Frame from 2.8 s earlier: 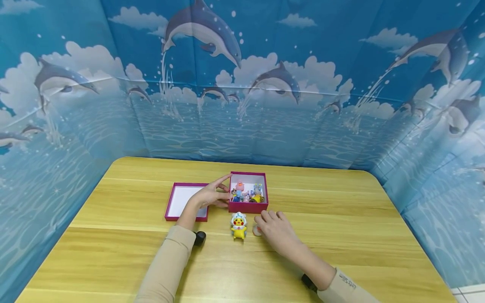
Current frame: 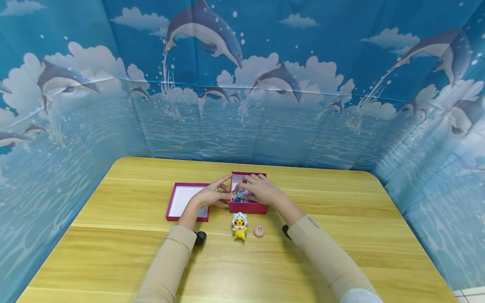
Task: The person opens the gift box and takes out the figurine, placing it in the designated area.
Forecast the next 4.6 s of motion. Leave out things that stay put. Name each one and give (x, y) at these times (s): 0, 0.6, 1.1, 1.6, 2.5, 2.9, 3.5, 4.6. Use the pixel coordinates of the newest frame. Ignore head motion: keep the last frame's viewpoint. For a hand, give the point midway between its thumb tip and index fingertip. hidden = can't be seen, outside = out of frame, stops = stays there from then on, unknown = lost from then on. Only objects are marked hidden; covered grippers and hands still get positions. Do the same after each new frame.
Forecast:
small blue figurine: (240, 194) (240, 194) (240, 194) (241, 191) (253, 186) (260, 192) (271, 209) (275, 229)
right hand: (248, 194) (247, 195) (246, 195) (247, 192) (260, 186) (269, 194) (279, 210) (281, 230)

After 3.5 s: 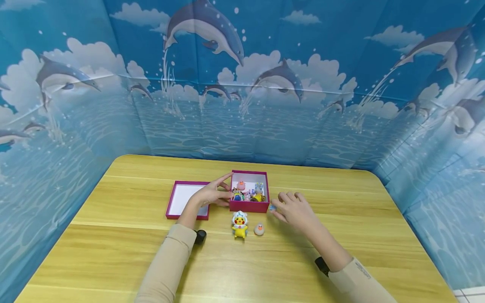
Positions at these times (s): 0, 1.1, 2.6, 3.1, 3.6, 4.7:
small blue figurine: (272, 208) (276, 228) (278, 231) stops
right hand: (279, 209) (282, 229) (285, 228) (284, 218) (275, 194) (250, 183)

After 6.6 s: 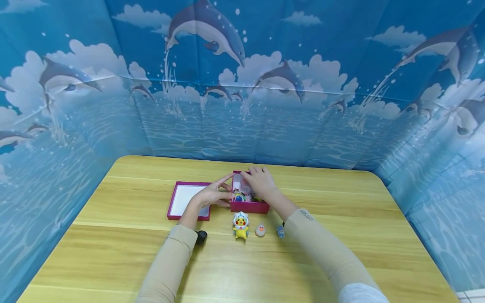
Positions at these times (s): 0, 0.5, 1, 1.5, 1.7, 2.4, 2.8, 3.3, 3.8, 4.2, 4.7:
small pink figurine: (246, 183) (255, 181) (269, 187) (281, 201) (286, 206) (298, 227) (299, 232) (300, 233) (300, 233) (301, 233) hidden
right hand: (253, 180) (263, 178) (278, 185) (292, 200) (295, 203) (309, 226) (310, 232) (310, 232) (309, 231) (307, 226) (287, 204)

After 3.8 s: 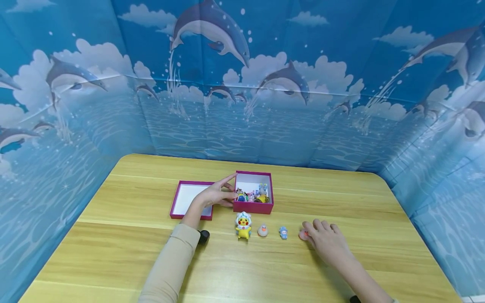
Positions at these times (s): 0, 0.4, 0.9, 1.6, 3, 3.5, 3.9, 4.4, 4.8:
crowned minion figurine: (242, 196) (242, 196) (242, 196) (242, 196) (242, 196) (241, 194) (241, 193) (243, 189) (247, 184)
right hand: (312, 233) (310, 227) (290, 205) (257, 190) (247, 192) (246, 192) (246, 191) (248, 188) (251, 183)

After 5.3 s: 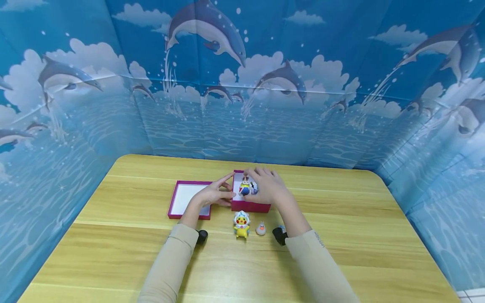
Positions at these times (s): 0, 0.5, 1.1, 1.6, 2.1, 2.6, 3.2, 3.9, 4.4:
crowned minion figurine: (246, 187) (246, 201) (249, 228) (249, 248) (245, 260) stops
right hand: (250, 185) (250, 200) (252, 223) (252, 244) (248, 256) (247, 261) (246, 260) (246, 260) (248, 246)

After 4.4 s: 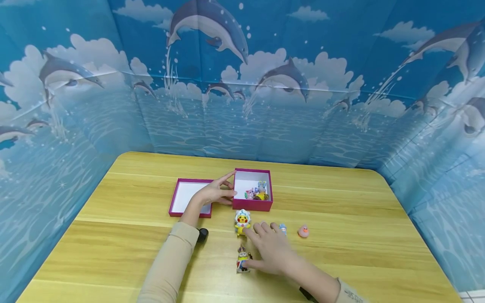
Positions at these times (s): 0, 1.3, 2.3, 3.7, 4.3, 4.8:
right hand: (249, 245) (263, 185) (265, 184) stops

